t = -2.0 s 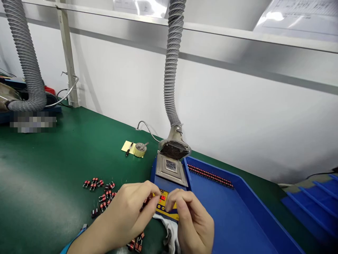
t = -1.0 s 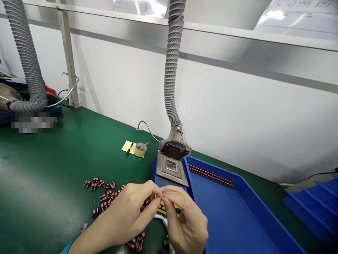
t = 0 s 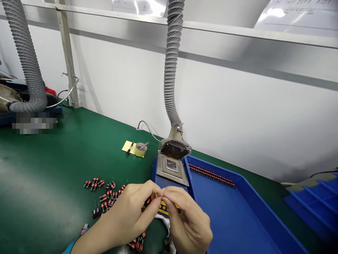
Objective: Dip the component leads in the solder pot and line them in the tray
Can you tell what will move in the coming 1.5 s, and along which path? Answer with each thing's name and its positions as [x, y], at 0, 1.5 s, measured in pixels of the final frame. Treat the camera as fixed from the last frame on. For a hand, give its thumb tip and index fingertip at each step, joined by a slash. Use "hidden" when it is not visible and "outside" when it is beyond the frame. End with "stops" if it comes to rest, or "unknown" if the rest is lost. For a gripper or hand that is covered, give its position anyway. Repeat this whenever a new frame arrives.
red and black leaded component: [148, 201] [148, 186]
left hand: [156, 195]/[161, 205] [156, 191]/[161, 179]
right hand: [165, 198]/[161, 200] [179, 192]/[176, 203]

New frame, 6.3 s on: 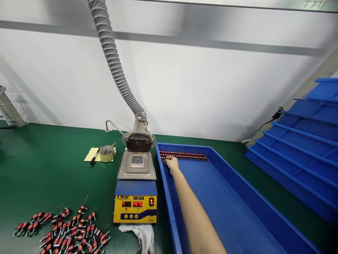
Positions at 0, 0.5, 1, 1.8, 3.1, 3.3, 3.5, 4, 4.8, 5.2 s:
red and black leaded component: hidden outside outside [75, 207] [70, 205] [62, 214] [41, 245] outside outside [45, 253]
right hand: [165, 153]/[166, 154] [187, 131]/[200, 129] outside/[18, 253] [55, 221]/[88, 196] [61, 216]/[79, 201] [63, 218]/[79, 203] [67, 239]/[68, 222] [103, 214]/[96, 236] [66, 231]/outside [71, 229]/[67, 247]

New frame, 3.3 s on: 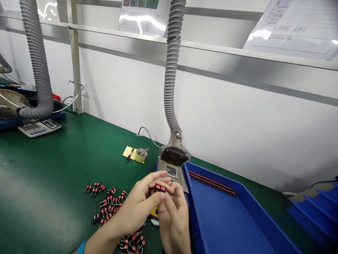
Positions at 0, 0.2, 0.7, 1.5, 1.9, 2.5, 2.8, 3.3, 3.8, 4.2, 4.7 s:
red and black leaded component: [161, 188] [159, 200] [163, 218] [163, 210] [161, 205] [150, 197] [149, 198] [149, 201] [150, 203] [151, 205] [150, 206]
left hand: [168, 192]/[168, 172] [168, 208]/[164, 170] [173, 235]/[170, 181] [173, 223]/[171, 182] [170, 209]/[174, 187] [166, 194]/[164, 206] [164, 195]/[162, 209] [162, 201]/[165, 214] [160, 201]/[164, 216] [162, 201]/[164, 213] [160, 199]/[164, 209]
right hand: [169, 191]/[169, 186] [181, 201]/[171, 194] [203, 196]/[196, 207] [171, 198]/[168, 211] [172, 198]/[168, 208] [167, 198]/[164, 204] [170, 208]/[167, 206] [182, 198]/[177, 222] [177, 195]/[172, 220] [169, 204]/[165, 199] [175, 204]/[171, 201]

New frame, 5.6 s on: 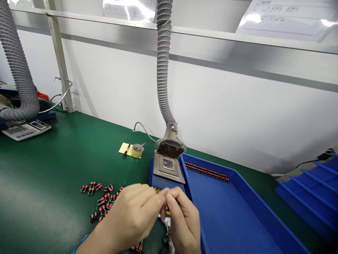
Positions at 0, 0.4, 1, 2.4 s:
red and black leaded component: hidden hidden [145, 200] [155, 186]
left hand: [159, 200]/[163, 211] [156, 196]/[162, 208] [158, 197]/[161, 210] [163, 192]/[160, 167]
right hand: [166, 195]/[163, 213] [166, 199]/[162, 202] [164, 199]/[162, 199] [161, 187]/[156, 180]

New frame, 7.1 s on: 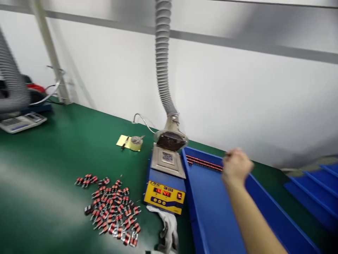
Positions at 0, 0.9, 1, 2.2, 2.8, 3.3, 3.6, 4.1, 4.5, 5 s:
red and black leaded component: [79, 181] [74, 185] [71, 189] [145, 178] [148, 201] [149, 195] [150, 195] [148, 194] [146, 195] [137, 191]

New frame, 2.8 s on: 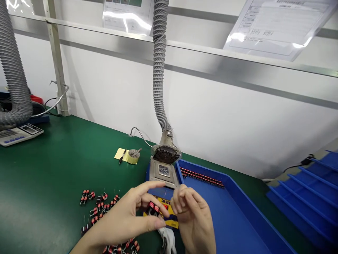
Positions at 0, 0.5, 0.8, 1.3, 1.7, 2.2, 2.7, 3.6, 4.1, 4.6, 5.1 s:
red and black leaded component: [154, 209] [153, 203] [154, 204] [153, 203] [152, 204] [144, 200] [139, 199] [137, 198] [139, 202] [140, 209] [138, 213]
left hand: [165, 223]/[165, 184] [162, 216]/[163, 183] [162, 215]/[163, 185] [158, 210]/[164, 185] [159, 210]/[164, 185] [159, 200]/[162, 197] [155, 196]/[154, 207] [153, 192]/[151, 206] [156, 197]/[155, 211] [153, 201]/[156, 212] [153, 201]/[158, 212]
right hand: [181, 190]/[174, 199] [160, 193]/[155, 201] [162, 192]/[158, 203] [162, 194]/[158, 205] [162, 194]/[160, 204] [161, 197]/[158, 203] [157, 198]/[157, 207] [159, 201]/[159, 203] [161, 205]/[155, 203] [163, 207]/[159, 203] [167, 204]/[164, 210]

